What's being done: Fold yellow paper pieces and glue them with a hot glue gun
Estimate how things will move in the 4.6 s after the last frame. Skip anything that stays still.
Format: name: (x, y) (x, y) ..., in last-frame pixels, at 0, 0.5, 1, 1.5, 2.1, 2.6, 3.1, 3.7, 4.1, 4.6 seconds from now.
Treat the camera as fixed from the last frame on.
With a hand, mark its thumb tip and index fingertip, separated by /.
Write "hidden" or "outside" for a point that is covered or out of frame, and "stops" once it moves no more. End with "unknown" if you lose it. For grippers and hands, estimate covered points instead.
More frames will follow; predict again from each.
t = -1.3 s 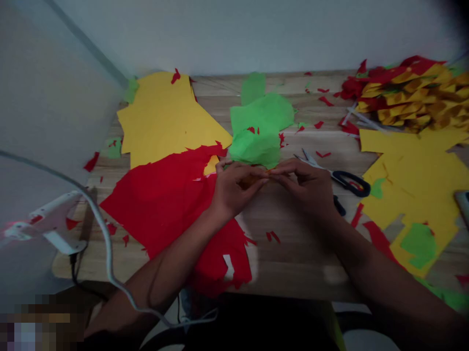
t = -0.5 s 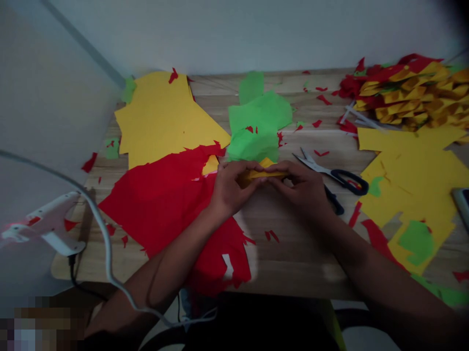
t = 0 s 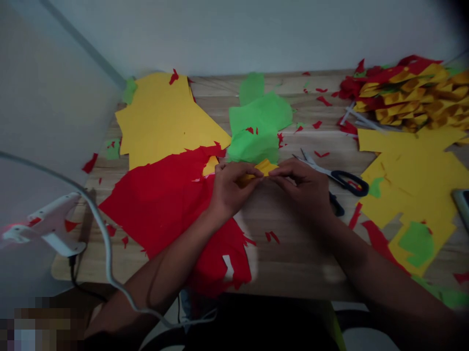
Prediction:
left hand: (263, 177)/(261, 177) (257, 171)/(253, 165) (263, 173)/(259, 170) (254, 165)/(250, 157) (260, 170)/(255, 157) (255, 165)/(252, 171) (259, 166)/(249, 166) (267, 176)/(267, 168) (255, 168)/(255, 166) (260, 166)/(258, 164)
right hand: (271, 176)/(269, 177) (273, 178)/(284, 154) (270, 176)/(267, 171) (270, 180)/(265, 177) (270, 182)/(266, 172) (274, 181)/(271, 173) (276, 176)/(275, 174) (275, 173)/(272, 167) (270, 179)/(265, 174) (268, 180)/(266, 175)

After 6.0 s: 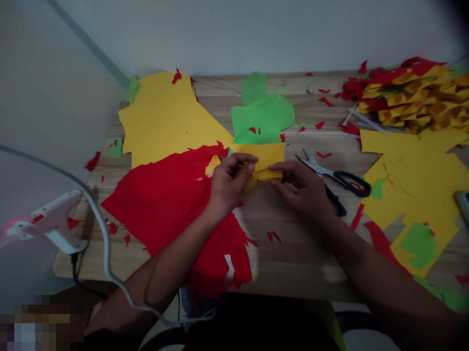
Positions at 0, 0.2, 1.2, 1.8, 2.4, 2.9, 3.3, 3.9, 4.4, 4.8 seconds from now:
folded yellow paper piece: (262, 161) (263, 157) (255, 151) (264, 168) (255, 205) (282, 170) (275, 164) (275, 182) (274, 188) (275, 191)
left hand: (257, 164)/(255, 162) (265, 172)/(262, 167) (251, 160)/(238, 138) (253, 160)/(248, 150) (255, 165)/(253, 153) (262, 181)/(268, 174) (267, 177)/(266, 176) (269, 183)/(272, 184) (272, 185)/(275, 185) (273, 186)/(275, 183)
right hand: (270, 182)/(267, 170) (273, 178)/(268, 169) (277, 171)/(281, 159) (287, 163)/(290, 157) (264, 215)/(264, 215) (271, 193)/(267, 188) (272, 184)/(266, 188) (270, 191)/(271, 200) (271, 190)/(275, 198) (272, 189)/(272, 195)

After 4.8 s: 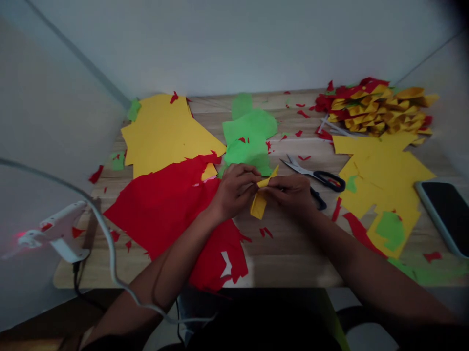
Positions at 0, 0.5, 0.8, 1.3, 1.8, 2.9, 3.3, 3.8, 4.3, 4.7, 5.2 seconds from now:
folded yellow paper piece: (262, 189) (260, 187) (259, 182) (261, 181) (257, 175) (254, 164) (264, 169) (252, 166) (259, 182) (258, 183) (255, 181)
left hand: (261, 185)/(263, 183) (260, 182)/(261, 181) (255, 179)/(258, 178) (256, 180)/(258, 179) (250, 173)/(251, 175) (251, 168)/(244, 171) (266, 186)/(261, 190) (257, 178)/(254, 179) (259, 183)/(257, 185) (259, 181)/(255, 182) (257, 179)/(255, 181)
right hand: (260, 187)/(261, 193) (259, 185)/(255, 188) (257, 186)/(257, 190) (254, 185)/(257, 191) (257, 190)/(257, 188) (266, 170)/(258, 161) (267, 168)/(270, 157) (269, 168)/(267, 162) (260, 182)/(254, 181) (261, 179)/(256, 178) (258, 186)/(249, 172)

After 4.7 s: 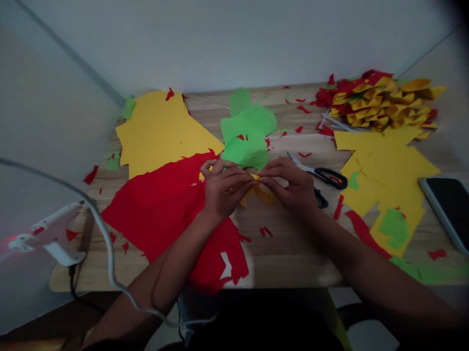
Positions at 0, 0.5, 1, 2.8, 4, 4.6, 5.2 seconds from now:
folded yellow paper piece: (257, 182) (254, 180) hidden (256, 182) (266, 157) (260, 153) (255, 154)
left hand: (258, 180)/(254, 181) (256, 178)/(254, 180) (253, 179)/(253, 181) (237, 170)/(246, 163) (253, 172)/(245, 153) (263, 181)/(248, 176) (262, 179)/(246, 178)
right hand: (260, 178)/(254, 177) (256, 185)/(248, 171) (253, 191)/(244, 174) (267, 172)/(255, 162) (271, 164)/(272, 156) (256, 178)/(260, 167) (256, 173)/(271, 151)

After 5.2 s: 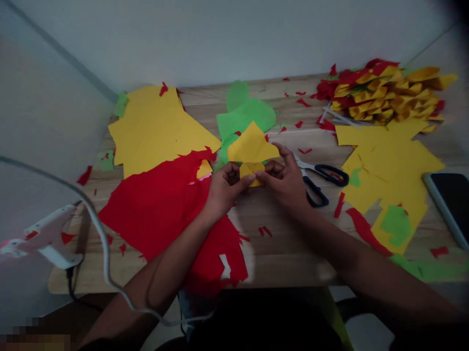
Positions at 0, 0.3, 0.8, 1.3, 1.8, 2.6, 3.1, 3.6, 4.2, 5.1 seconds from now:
folded yellow paper piece: (252, 152) (251, 153) (233, 155) (230, 160) (229, 160) (229, 164) (227, 160) stops
left hand: (260, 178)/(243, 177) (256, 173)/(244, 174) (250, 169)/(248, 165) (254, 175)/(254, 169) (249, 170)/(245, 161) (253, 174)/(253, 169) (248, 168)/(246, 166) (248, 169)/(242, 160) (246, 167)/(243, 164) (251, 174)/(249, 164)
right hand: (253, 173)/(268, 148) (259, 167)/(272, 141) (250, 179)/(258, 150) (257, 171)/(262, 161) (249, 176)/(248, 169) (251, 176)/(263, 169) (255, 176)/(261, 176) (251, 180)/(249, 174) (247, 185)/(251, 178) (248, 183)/(259, 184)

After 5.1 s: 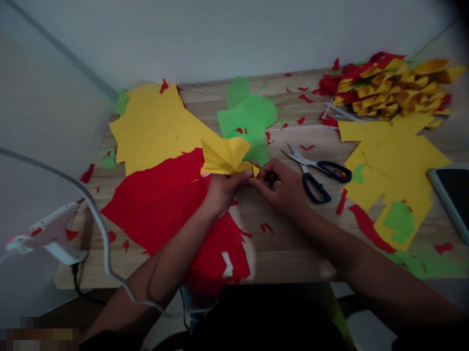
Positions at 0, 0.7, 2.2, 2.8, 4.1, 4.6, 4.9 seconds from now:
folded yellow paper piece: (229, 158) (228, 154) (259, 142) (263, 146) (242, 163) (238, 160) (238, 160)
left hand: (253, 171)/(251, 160) (254, 171)/(247, 170) (255, 167)/(249, 161) (258, 177)/(261, 166) (266, 183)/(259, 174) (254, 177)/(257, 168) (255, 177)/(256, 170)
right hand: (250, 180)/(261, 180) (246, 178)/(253, 181) (256, 169)/(262, 166) (256, 173)/(260, 169) (272, 177)/(259, 183) (262, 175)/(261, 164) (263, 176)/(258, 164)

